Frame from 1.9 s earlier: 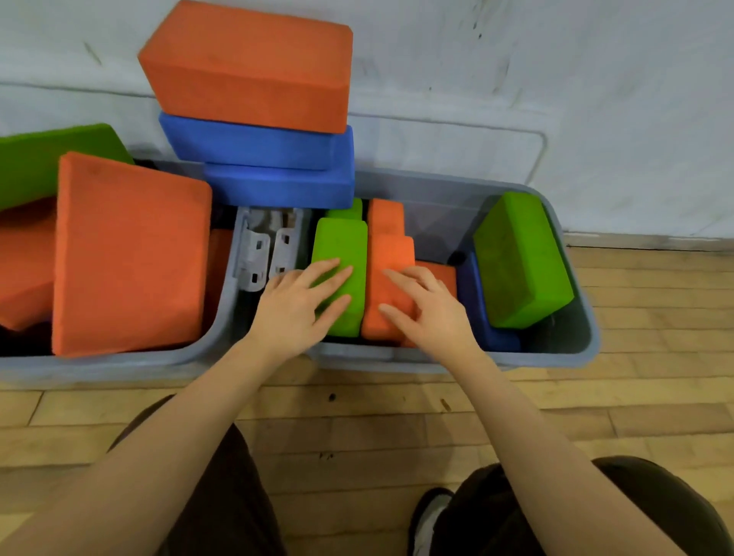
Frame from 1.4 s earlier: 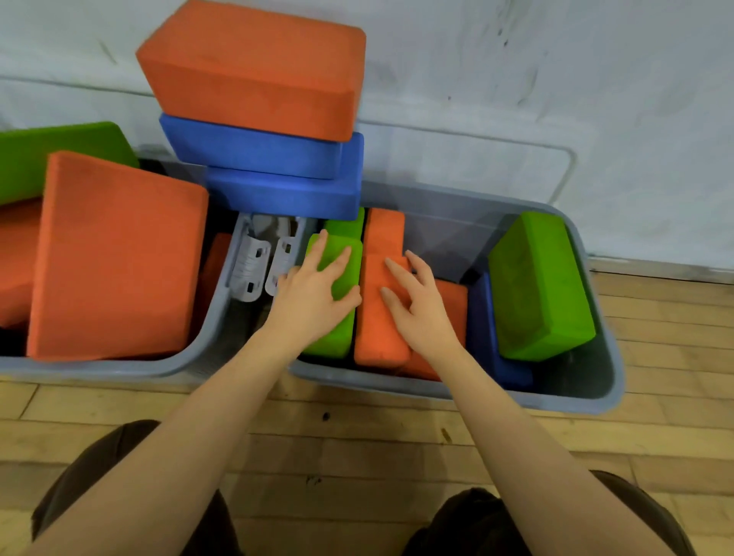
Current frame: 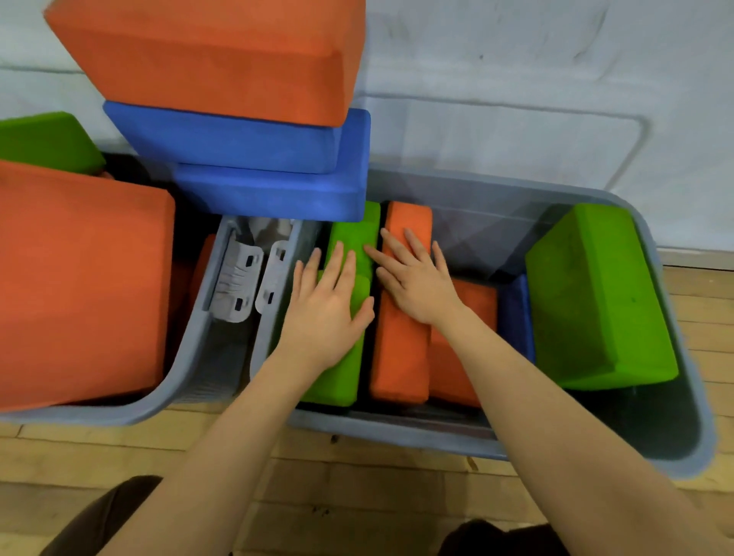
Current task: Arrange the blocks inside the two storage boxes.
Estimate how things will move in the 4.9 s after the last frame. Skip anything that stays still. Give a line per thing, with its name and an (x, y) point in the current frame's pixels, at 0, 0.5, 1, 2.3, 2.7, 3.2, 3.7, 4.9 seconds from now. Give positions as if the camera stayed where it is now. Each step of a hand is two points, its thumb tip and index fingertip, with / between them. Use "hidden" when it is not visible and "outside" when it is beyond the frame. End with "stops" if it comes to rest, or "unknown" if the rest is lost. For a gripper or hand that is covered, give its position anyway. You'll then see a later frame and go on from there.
green foam block: (337, 342) (341, 338) (336, 341) (337, 338) (324, 326) stops
orange foam block: (462, 342) (462, 342) (462, 342) (462, 342) (462, 342) (454, 333) (466, 310) (479, 284)
left hand: (373, 297)/(349, 254) (374, 294)/(354, 245) (364, 289)/(346, 250) (369, 288)/(352, 249) (439, 304)/(426, 253) (411, 303)/(409, 260) (413, 303)/(411, 257) (436, 280)/(427, 245)
right hand: (379, 270)/(366, 244) (388, 262)/(381, 232) (367, 262)/(357, 247) (382, 255)/(379, 223) (445, 294)/(444, 273) (418, 397)/(424, 320) (443, 332)/(446, 300) (459, 311)/(472, 259)

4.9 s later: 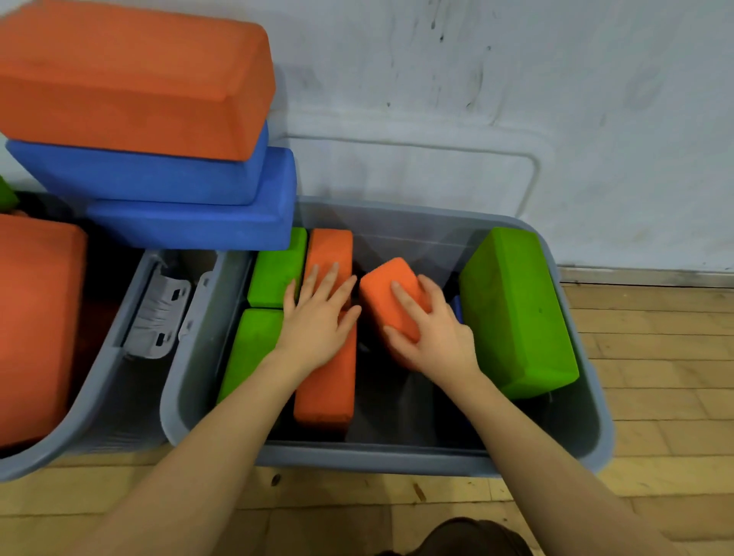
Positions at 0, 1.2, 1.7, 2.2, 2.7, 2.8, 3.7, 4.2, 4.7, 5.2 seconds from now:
orange foam block: (397, 304) (376, 284) (376, 283) (382, 275) stops
green foam block: (517, 312) (517, 312) (517, 312) (517, 312) (501, 306) (504, 307) (420, 352) (386, 364) (374, 373) (381, 376)
blue foam block: (458, 310) (458, 310) (458, 310) (458, 310) (458, 310) (458, 310) (458, 310) (458, 310) (458, 310) (471, 361)
left hand: (360, 303)/(353, 271) (344, 302)/(339, 274) (341, 304)/(337, 283) (356, 303)/(352, 272) (529, 386)/(502, 295) (527, 382)/(504, 296) (421, 266)/(408, 212) (378, 267)/(366, 231) (401, 335)/(373, 288) (399, 345)/(388, 299)
right hand: (385, 332)/(393, 281) (359, 290)/(378, 260) (361, 283)/(380, 258) (407, 284)/(415, 252) (541, 338)/(540, 306) (540, 344)/(536, 310) (465, 263)/(466, 244) (429, 294)/(419, 263) (448, 321)/(447, 301) (447, 334)/(461, 296)

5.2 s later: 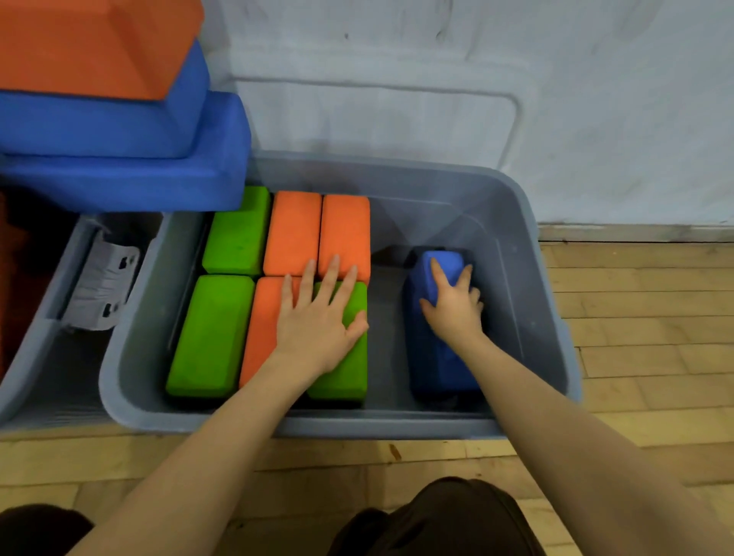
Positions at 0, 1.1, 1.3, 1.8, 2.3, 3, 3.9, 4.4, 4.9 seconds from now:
blue foam block: (440, 323) (411, 230) (396, 250) (394, 245) (393, 245) (380, 232) stops
orange foam block: (92, 46) (92, 46) (92, 46) (92, 46) (92, 46) (92, 46) (64, 22) (34, 28) outside
blue foam block: (97, 122) (97, 122) (97, 122) (97, 122) (97, 122) (97, 122) (97, 122) (207, 146) (241, 71)
left hand: (365, 309)/(353, 261) (390, 270)/(388, 238) (379, 275)/(376, 263) (362, 267)/(351, 226) (361, 267)/(353, 229) (89, 85)/outside outside outside outside
right hand: (421, 297)/(436, 256) (419, 275)/(421, 240) (394, 286)/(402, 258) (380, 252)/(402, 219) (384, 254)/(398, 226) (144, 59)/outside outside (92, 130)/(116, 46) (117, 61)/outside

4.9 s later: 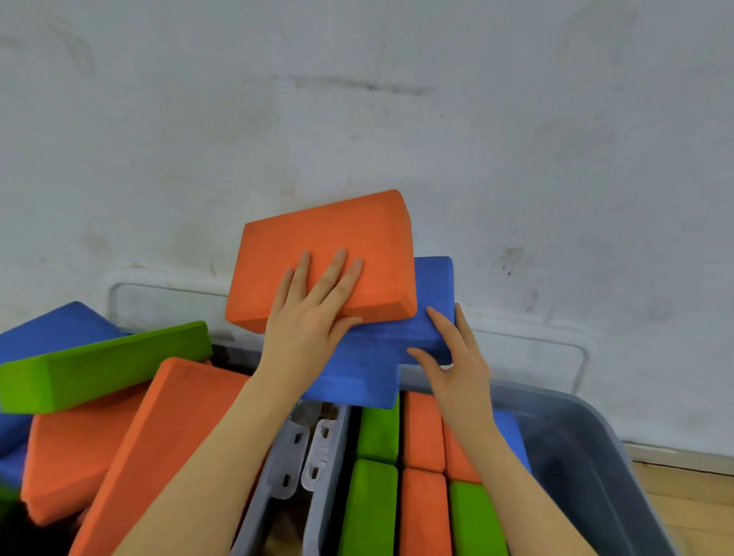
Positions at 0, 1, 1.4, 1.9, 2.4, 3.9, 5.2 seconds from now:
orange foam block: (323, 264) (455, 425) (456, 430) (596, 476) (599, 519) (525, 555) outside
blue foam block: (396, 312) (495, 432) (497, 436) (643, 477) (647, 523) (569, 546) outside
blue foam block: (350, 376) (350, 376) (350, 376) (350, 376) (350, 376) (350, 376) (344, 361)
left hand: (360, 310)/(353, 258) (503, 459)/(463, 372) (493, 463)/(494, 377) (675, 547)/(636, 441) (666, 552)/(611, 440) (548, 542)/(534, 488) (349, 405)/(346, 364)
right hand: (413, 348)/(427, 308) (532, 451)/(546, 404) (531, 463)/(542, 398) (692, 526)/(714, 462) (686, 530)/(696, 464) (562, 548)/(565, 501) (372, 398)/(385, 351)

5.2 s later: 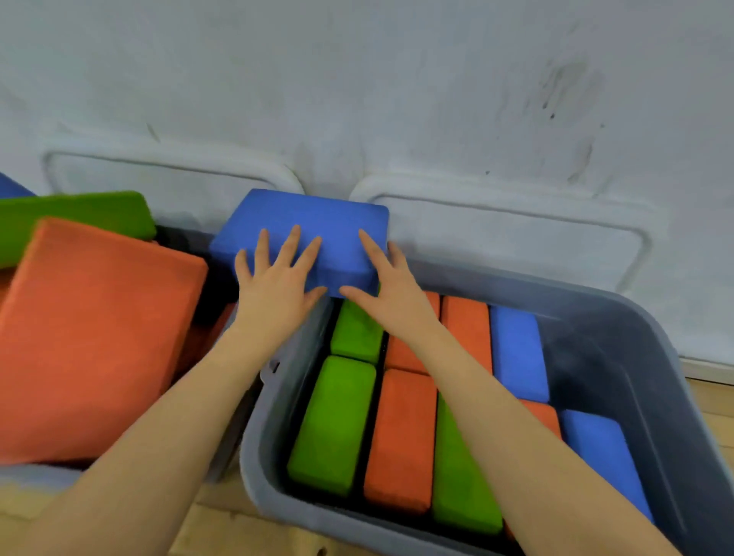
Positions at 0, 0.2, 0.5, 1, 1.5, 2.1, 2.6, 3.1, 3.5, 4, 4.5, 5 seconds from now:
blue foam block: (606, 459) (606, 459) (606, 459) (606, 459) (606, 459) (606, 459) (606, 459) (606, 459) (606, 459) (606, 459) (604, 488) (600, 480)
blue foam block: (304, 238) (307, 239) (366, 236) (522, 309) (562, 297) (693, 295) (610, 329) (588, 352) (573, 345) (562, 352) (582, 360) (569, 353)
left hand: (316, 294)/(312, 245) (304, 289)/(305, 254) (374, 283)/(364, 240) (546, 388)/(507, 317) (595, 358)/(606, 232) (688, 352)/(721, 276) (614, 366)/(604, 308) (558, 382)/(568, 345) (540, 390)/(529, 349) (538, 388)/(528, 349) (563, 383)/(580, 357) (563, 389)/(564, 356)
right hand: (342, 285)/(361, 228) (344, 277)/(356, 236) (418, 282)/(429, 231) (589, 362)/(628, 297) (608, 340)/(655, 268) (732, 348)/outside (646, 358)/(643, 323) (580, 398)/(598, 368) (570, 362)/(572, 330) (551, 366)/(564, 337) (570, 432)/(609, 402) (575, 361)/(589, 332)

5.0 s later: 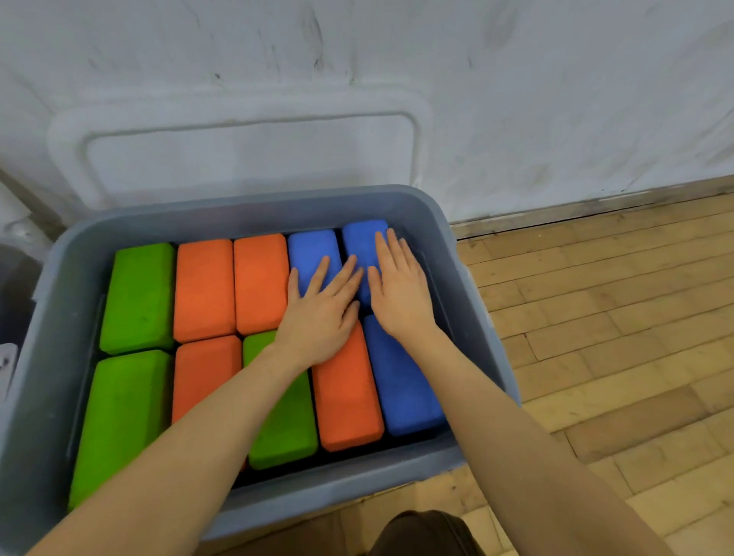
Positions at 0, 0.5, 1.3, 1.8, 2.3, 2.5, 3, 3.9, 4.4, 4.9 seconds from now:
left hand: (358, 300)/(363, 264) (341, 293)/(335, 275) (88, 289)/(96, 261) outside outside outside outside outside outside outside
right hand: (370, 267)/(379, 233) (362, 281)/(365, 248) (173, 266)/(176, 236) outside outside outside outside outside outside outside

